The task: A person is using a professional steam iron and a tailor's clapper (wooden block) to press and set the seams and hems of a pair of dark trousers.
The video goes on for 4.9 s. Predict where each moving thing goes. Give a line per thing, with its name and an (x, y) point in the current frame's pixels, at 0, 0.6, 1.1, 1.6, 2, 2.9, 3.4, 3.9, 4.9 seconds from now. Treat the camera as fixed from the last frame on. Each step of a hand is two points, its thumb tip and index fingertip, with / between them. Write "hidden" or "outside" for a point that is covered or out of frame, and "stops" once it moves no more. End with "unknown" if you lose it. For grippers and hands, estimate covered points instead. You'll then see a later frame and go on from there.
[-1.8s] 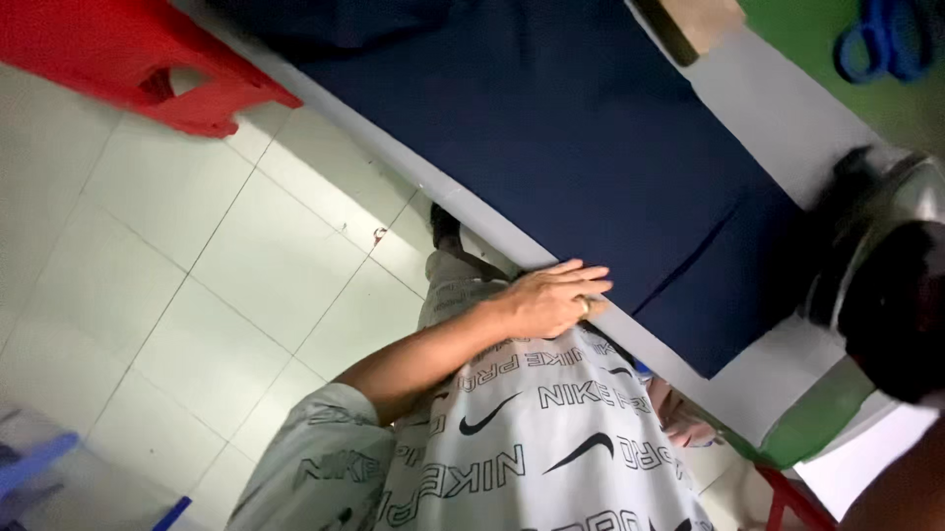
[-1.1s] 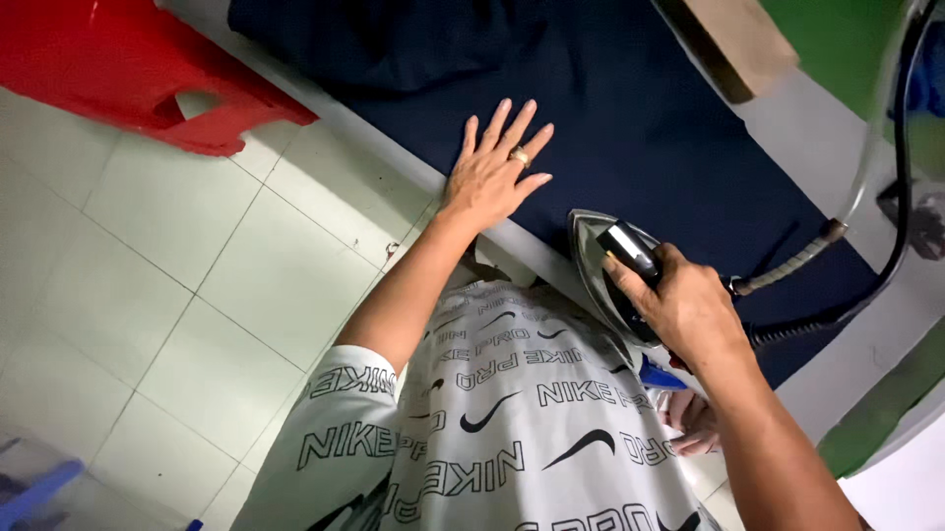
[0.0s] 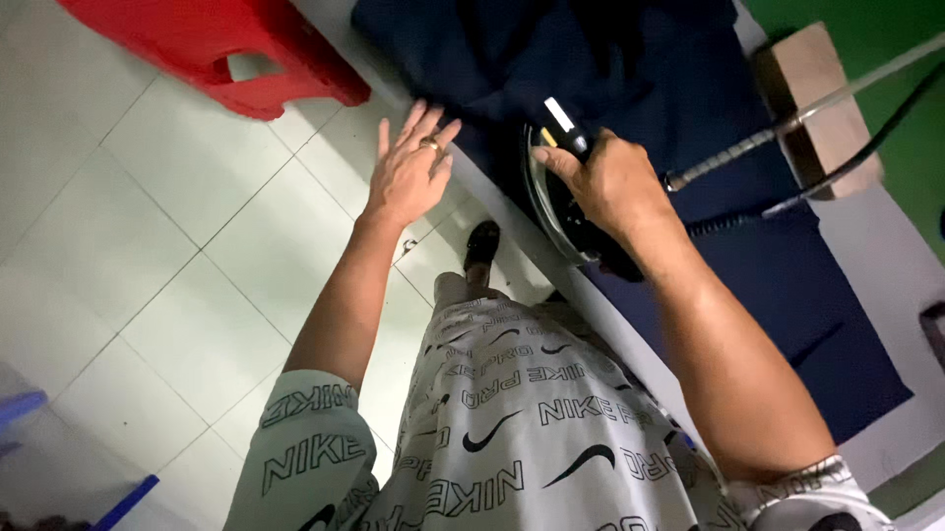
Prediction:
steam iron: (579, 196) (553, 226) (620, 297) (659, 334) (646, 306) (588, 194) (547, 212) (587, 264) (621, 303)
left hand: (449, 158)/(460, 125) (436, 169)/(448, 109) (540, 205)/(537, 150) (592, 204)/(604, 160) (565, 198)/(592, 154) (494, 149)/(494, 123) (472, 134)/(480, 129) (489, 153)/(478, 119) (486, 152)/(483, 124)
right hand: (542, 150)/(584, 163) (509, 221)/(555, 201) (597, 300)/(635, 290) (633, 337)/(672, 341) (629, 300)/(665, 313) (559, 144)/(602, 166) (508, 194)/(556, 192) (551, 265)/(596, 253) (588, 311)/(640, 310)

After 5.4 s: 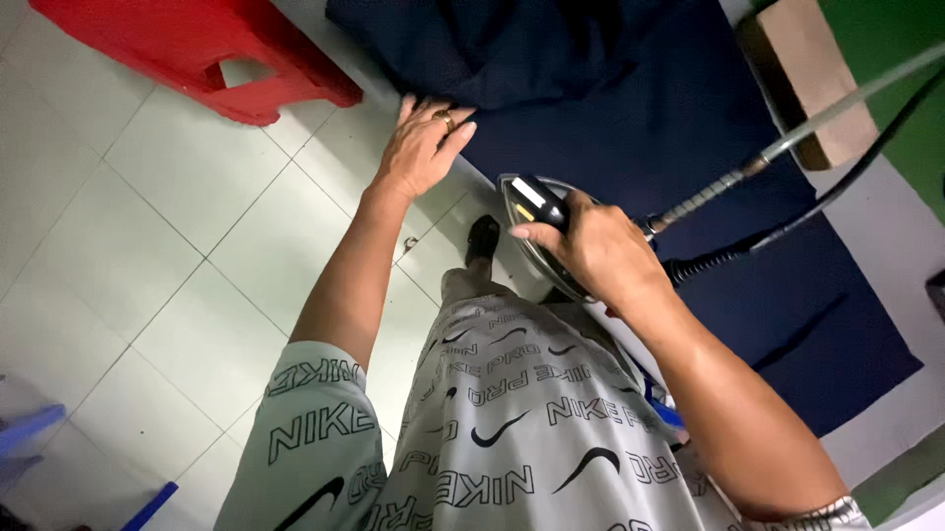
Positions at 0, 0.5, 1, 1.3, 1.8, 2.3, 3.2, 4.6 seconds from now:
steam iron: (555, 236) (527, 205) (514, 193) (564, 249) (641, 310) (665, 321) (641, 307) (589, 209)
wooden clapper block: (811, 81) (811, 81) (811, 81) (811, 81) (811, 81) (712, 99) (493, 235) (469, 230)
left hand: (470, 127)/(476, 114) (463, 121)/(474, 118) (448, 135)/(463, 118) (455, 151)/(450, 111) (588, 158)/(613, 123) (659, 105)/(653, 92) (463, 260)/(487, 220) (447, 262)/(460, 222)
right hand: (517, 233)/(569, 213) (476, 193)/(532, 183) (460, 179)/(506, 175) (508, 245)/(547, 242) (587, 327)/(629, 311) (615, 341)/(649, 330) (598, 318)/(635, 315) (547, 205)/(589, 203)

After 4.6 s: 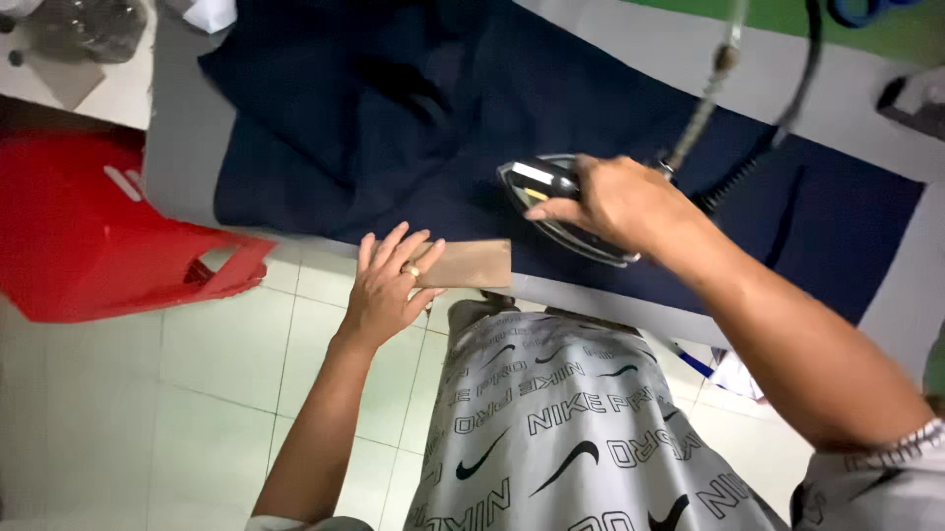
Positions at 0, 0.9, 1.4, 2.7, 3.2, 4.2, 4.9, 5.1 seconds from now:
steam iron: (583, 204) (745, 341) (726, 314) (744, 353) (838, 391) (708, 235) (722, 241) (695, 290)
wooden clapper block: (449, 264) (712, 201) (620, 209) (630, 279) (704, 308) (547, 264) (508, 251) (495, 254)
left hand: (442, 289)/(446, 244) (651, 226)/(683, 191) (545, 234)/(559, 193) (577, 296)/(600, 261) (639, 320)/(673, 286) (495, 285)/(513, 246) (463, 275)/(469, 231) (448, 275)/(454, 233)
right hand: (534, 211)/(582, 196) (709, 350)/(741, 346) (676, 328)/(713, 322) (713, 341)/(748, 346) (833, 369)/(843, 407) (646, 243)/(690, 227) (676, 277)/(715, 254) (640, 322)/(674, 285)

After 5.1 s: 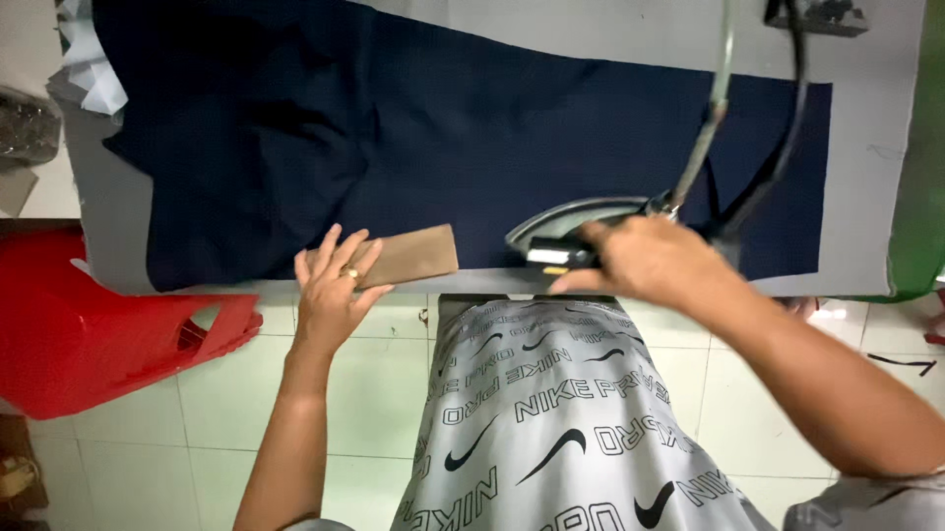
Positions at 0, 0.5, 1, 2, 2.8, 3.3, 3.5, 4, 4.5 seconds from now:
steam iron: (605, 248) (591, 284) (672, 298) (672, 255) (480, 169) (548, 187) (641, 210) (694, 286) (706, 294)
wooden clapper block: (390, 260) (414, 262) (525, 259) (469, 226) (426, 277) (425, 271) (450, 227) (631, 159) (505, 252)
left hand: (390, 287)/(383, 245) (408, 290)/(404, 250) (518, 285)/(527, 244) (462, 257)/(450, 213) (428, 303)/(423, 261) (429, 297)/(422, 257) (448, 257)/(445, 215) (613, 193)/(633, 141) (489, 280)/(505, 238)
right hand: (555, 291)/(591, 246) (533, 331)/(563, 286) (643, 306)/(687, 300) (633, 262)/(684, 257) (405, 192)/(451, 171) (505, 191)/(557, 170) (613, 180)/(655, 186) (652, 315)/(685, 302) (663, 325)/(697, 310)

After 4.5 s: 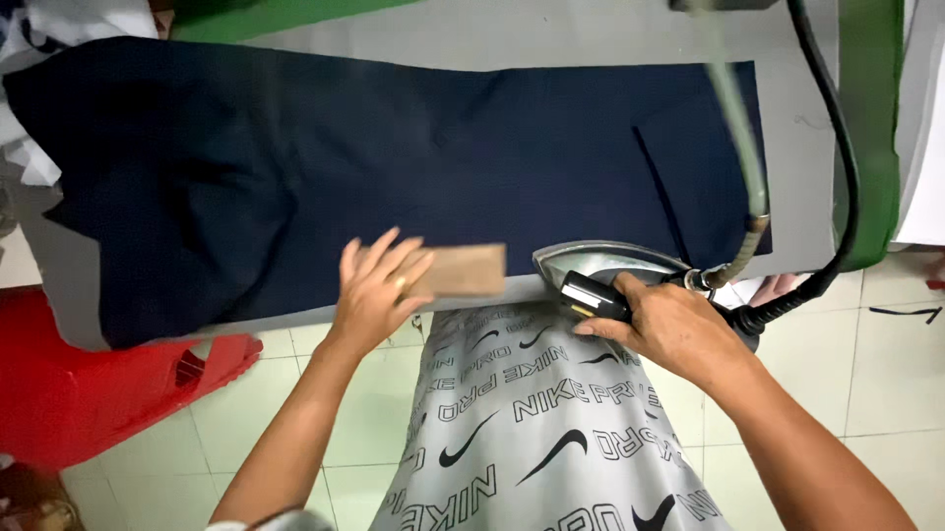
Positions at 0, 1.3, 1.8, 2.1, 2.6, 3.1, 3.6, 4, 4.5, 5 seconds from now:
steam iron: (628, 295) outside outside outside stops
wooden clapper block: (437, 271) (559, 243) (327, 286) (456, 252) (479, 250) (475, 252) (400, 278) stops
dark navy trousers: (376, 177) (376, 177) (376, 177) (376, 177) (376, 177) (376, 177) (343, 167) (327, 178) stops
left hand: (428, 300)/(435, 258) (546, 278)/(562, 230) (326, 313)/(331, 277) (445, 273)/(444, 253) (360, 185)/(357, 174) (365, 149)/(349, 124) (190, 76)/(205, 35) (119, 121)/(109, 126) (205, 115)/(185, 132) (237, 58)/(241, 57)
right hand: (586, 332)/(624, 310) outside unknown

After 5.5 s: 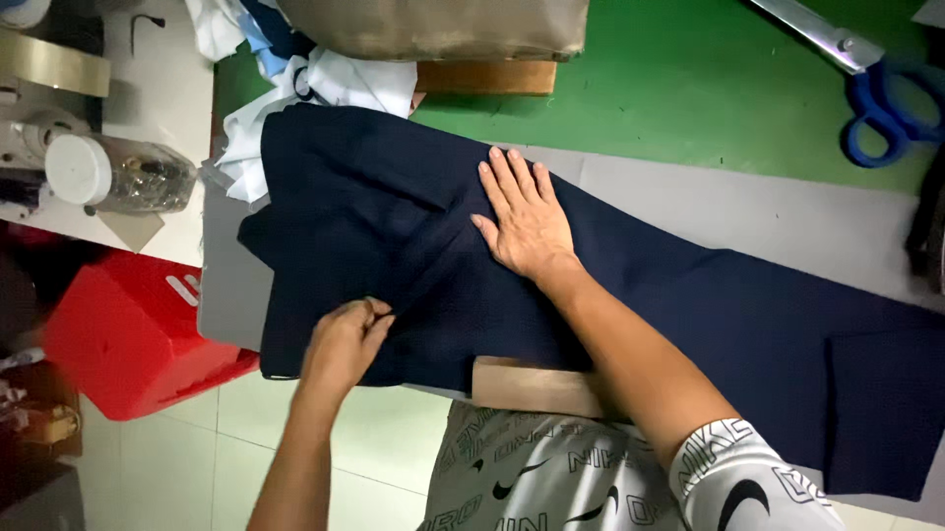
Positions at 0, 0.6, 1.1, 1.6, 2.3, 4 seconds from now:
steam iron: (930, 229) (930, 229) (930, 229) (930, 229) (930, 229) outside
dark navy trousers: (524, 288) (532, 291) (535, 294) (539, 293) (545, 288) (529, 287)
left hand: (391, 322)/(385, 319) (498, 242)/(503, 238) (622, 292)/(614, 251) (684, 326)/(697, 283) (553, 281)/(553, 274) (621, 248)/(565, 193)
right hand: (471, 220)/(481, 166) (515, 211)/(519, 163) (704, 314)/(717, 296) (932, 402)/(932, 431) (630, 331)/(638, 285) outside

